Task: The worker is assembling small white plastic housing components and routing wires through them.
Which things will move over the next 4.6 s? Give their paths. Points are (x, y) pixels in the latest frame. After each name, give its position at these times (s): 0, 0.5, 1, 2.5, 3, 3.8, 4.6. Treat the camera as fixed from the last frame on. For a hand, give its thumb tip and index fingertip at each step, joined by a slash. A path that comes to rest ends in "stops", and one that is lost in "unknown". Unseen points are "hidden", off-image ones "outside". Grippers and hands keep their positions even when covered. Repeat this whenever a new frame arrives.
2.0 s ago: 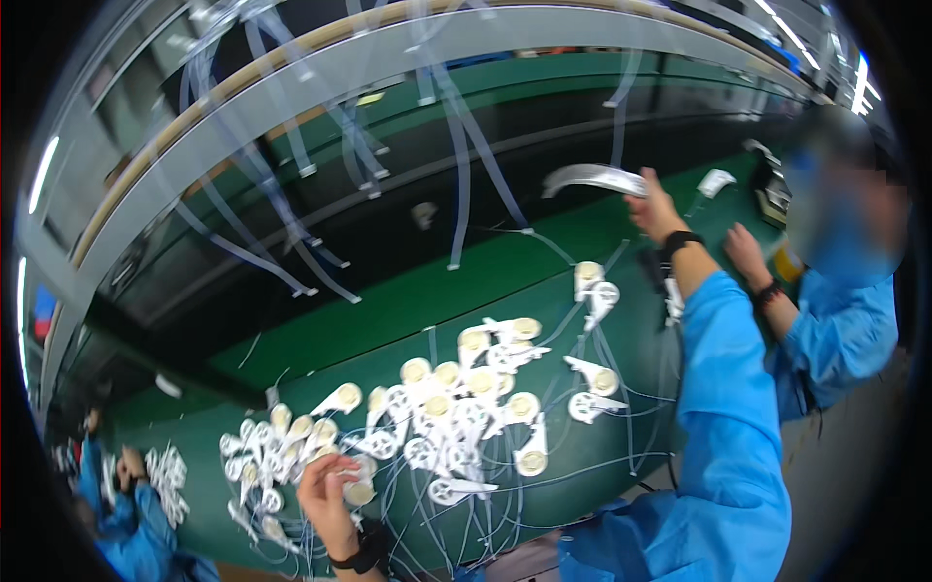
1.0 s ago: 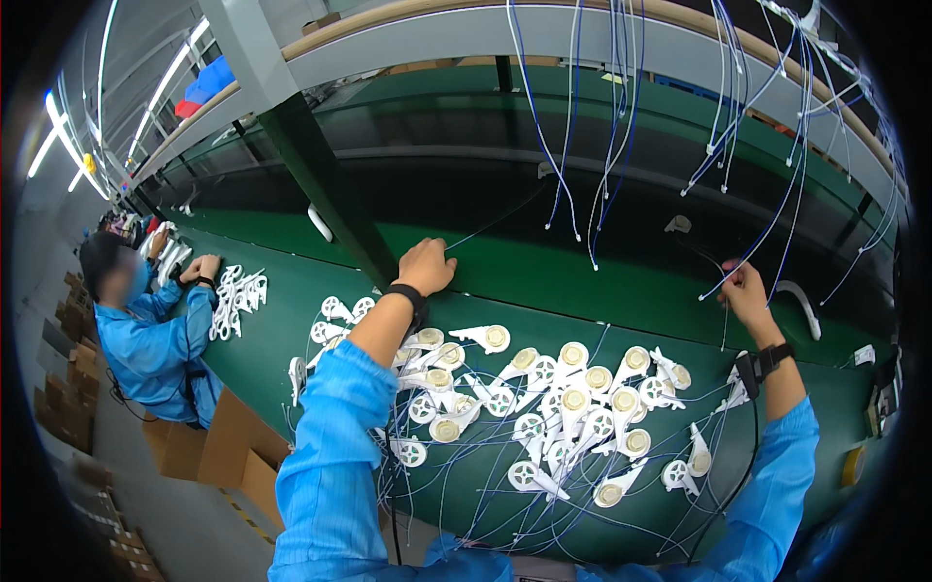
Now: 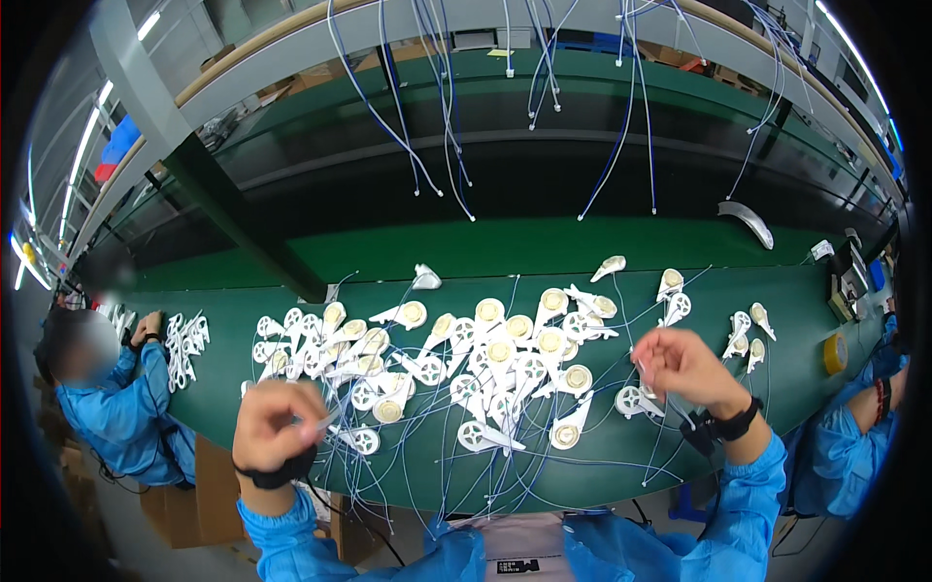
small white wired insert: (610, 266) (618, 308) (618, 308) hidden hidden hidden hidden
small white wired insert: (425, 278) (388, 404) (368, 419) hidden hidden hidden hidden
left hand: (313, 430)/(312, 432) (310, 523)/(305, 510) (329, 426)/(322, 394) unknown
right hand: (642, 375)/(634, 357) (641, 474)/(629, 450) (619, 395)/(611, 366) (570, 415)/(557, 392) (577, 420)/(567, 397) (584, 419)/(576, 396) (596, 412)/(588, 393)

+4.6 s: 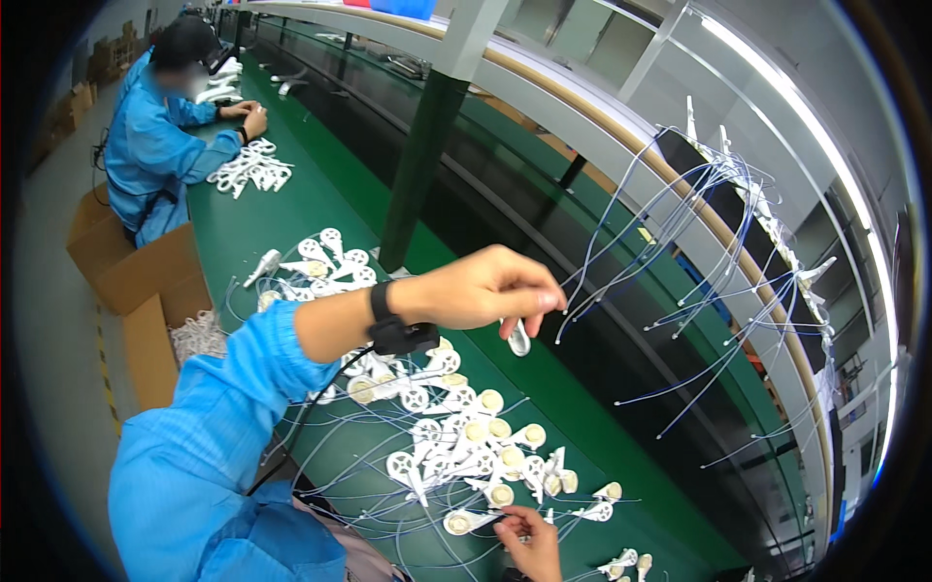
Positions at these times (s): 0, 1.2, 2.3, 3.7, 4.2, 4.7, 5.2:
long curved white housing: (517, 336) (547, 324) (529, 429) (531, 459) (533, 459) stops
small white wired insert: hidden (611, 490) (573, 465) (553, 459) (553, 459) (553, 463) (556, 467)
left hand: (551, 299)/(559, 313) (543, 322)/(545, 322) (506, 442)/(529, 420) (513, 472)/(533, 450) (512, 472)/(531, 450) (510, 476)/(530, 454) (506, 478)/(525, 461)
right hand: (500, 527)/(505, 511) (577, 497)/(585, 485) (578, 474)/(592, 457) (550, 456)/(561, 440) (534, 459)/(556, 440) (533, 462)/(555, 448) (540, 464)/(555, 453)

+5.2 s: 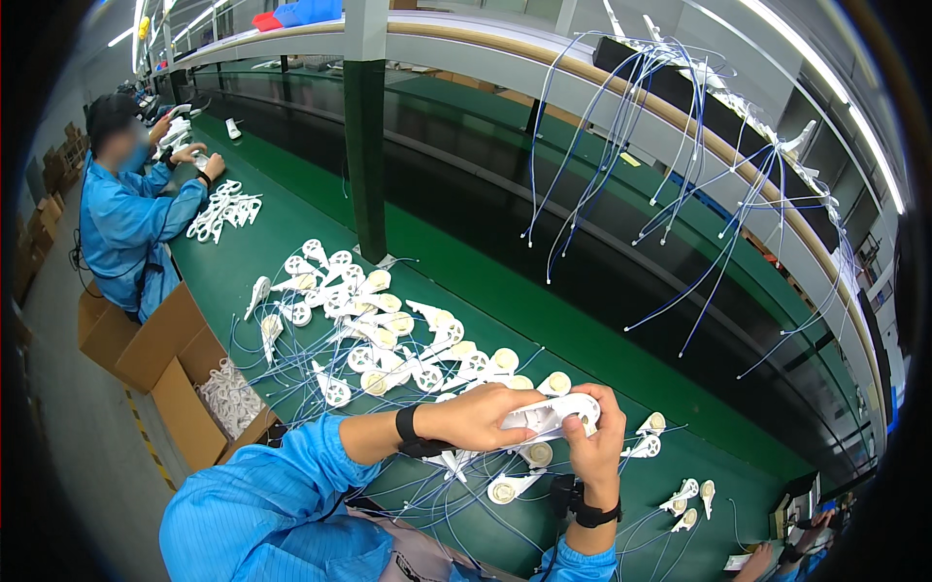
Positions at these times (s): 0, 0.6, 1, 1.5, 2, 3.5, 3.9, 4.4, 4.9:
long curved white housing: (549, 416) (539, 412) (535, 415) (525, 420) (525, 417) (650, 337) stops
small white wired insert: (578, 413) (563, 413) (560, 414) (556, 412) (552, 410) hidden hidden hidden hidden
left hand: (530, 436)/(546, 414) (537, 435)/(535, 412) (538, 438)/(534, 410) (539, 437)/(533, 411) (533, 434)/(533, 408) (505, 338)/(505, 310) (517, 365)/(520, 356) (523, 374)/(521, 365) (509, 316)/(502, 308)
right hand: (560, 414)/(575, 398) (547, 411)/(556, 400) (543, 407)/(554, 401) (539, 406)/(549, 400) (539, 405)/(547, 398) (630, 381)/(628, 374) (581, 430)/(602, 409) (588, 424)/(601, 412) (591, 425)/(602, 410)

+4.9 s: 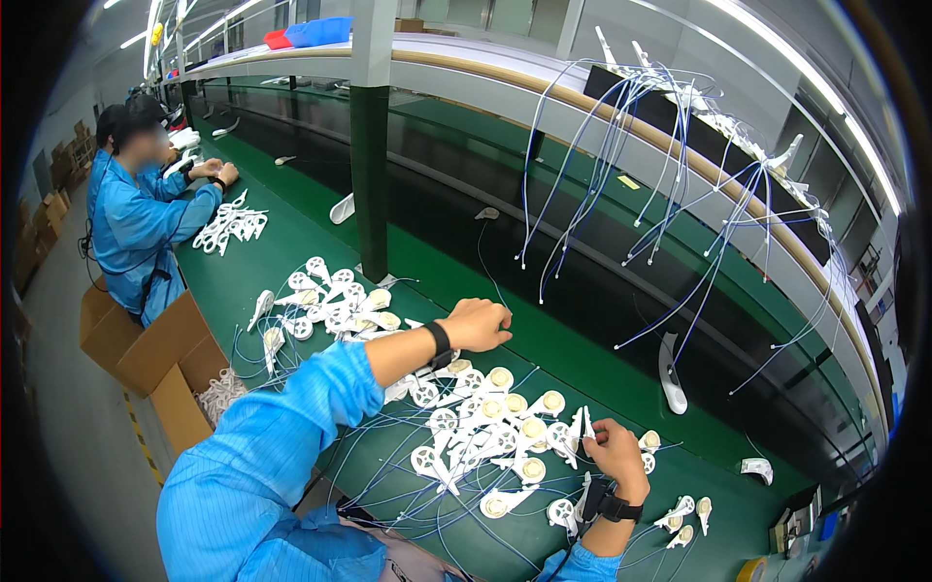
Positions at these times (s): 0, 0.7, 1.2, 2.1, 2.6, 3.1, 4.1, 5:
small white wired insert: (587, 428) (591, 428) (598, 425) (597, 410) (617, 430) (636, 420) (604, 428) (612, 429)
small white wired insert: (486, 214) (514, 228) (527, 283) (570, 440) stops
long curved white housing: (344, 208) (344, 208) (344, 208) (344, 208) (426, 245) (447, 248) (492, 316) (546, 384)
left hand: (506, 336)/(500, 328) (523, 330)/(525, 328) (490, 255)/(495, 253) (220, 263)/(208, 244) (424, 277)/(421, 255) (424, 267)/(422, 260) (478, 289)/(490, 271) (513, 401)/(521, 381)
right hand: (586, 443)/(597, 429) (579, 442)/(589, 428) (592, 435)/(603, 418) (614, 406)/(614, 401) (630, 415)/(632, 406) (604, 428)/(615, 412) (592, 429)/(602, 411) (592, 430)/(612, 403)

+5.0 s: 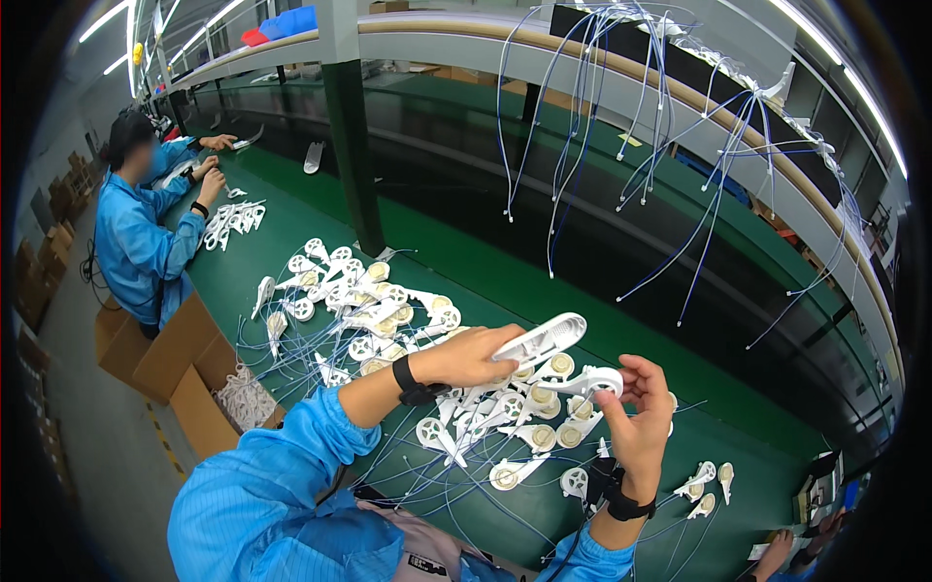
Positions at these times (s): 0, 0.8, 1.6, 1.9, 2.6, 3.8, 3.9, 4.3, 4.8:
long curved white housing: (540, 342) (529, 357) (516, 354) (516, 346) (501, 340) (474, 336) (478, 341) (485, 351) (476, 342)
left hand: (515, 366)/(523, 344) (522, 400)/(539, 371) (531, 401)/(540, 371) (531, 394)/(540, 366) (532, 396)/(542, 368) (533, 407)/(540, 382) (533, 410)/(540, 385) (531, 418)/(541, 396) (532, 412)/(533, 392)
right hand: (598, 392)/(618, 361) (594, 391)/(608, 365) (586, 389)/(601, 368) (589, 389)/(605, 370) (589, 388)/(608, 369) (590, 386)/(610, 358) (589, 388)/(606, 361) (585, 394)/(592, 379) (571, 396)/(585, 378)

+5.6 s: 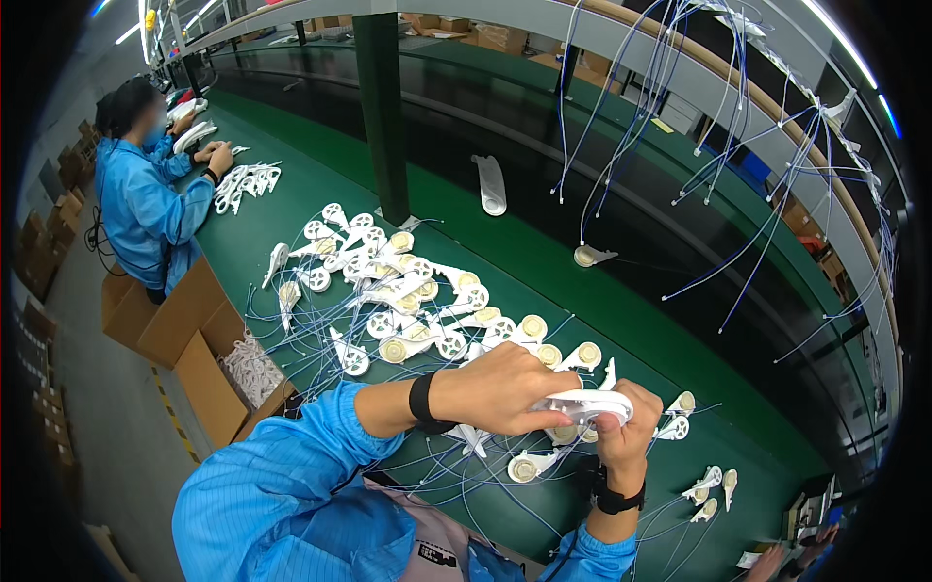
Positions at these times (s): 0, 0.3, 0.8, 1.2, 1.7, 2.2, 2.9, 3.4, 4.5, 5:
long curved white housing: (585, 403) (584, 410) (479, 294) (737, 349) (761, 353) stops
long curved white housing: (491, 185) (491, 185) (491, 185) (491, 185) (491, 185) (491, 185) (491, 185) (603, 202) (539, 373) (507, 434)
small white wired insert: (590, 256) (590, 256) (590, 256) (590, 256) (590, 256) (590, 256) (688, 293) (644, 261) hidden hidden
left hand: (564, 421)/(568, 396) (561, 428)/(570, 402) (551, 358)/(558, 297) (501, 331)/(503, 291) (489, 346)/(497, 313) (487, 353)/(496, 325) (486, 354)/(491, 328) (485, 352)/(490, 329) (490, 381)/(524, 422) (508, 402)/(536, 480)
right hand: (589, 415)/(607, 412) (591, 422)/(608, 420) (710, 351)/(688, 379) (774, 381)/(751, 395) (726, 373)/(724, 382) (731, 419)/(726, 432) (685, 343)/(693, 319) (622, 286)/(642, 287) (561, 411)/(564, 392) (577, 466)/(574, 440)

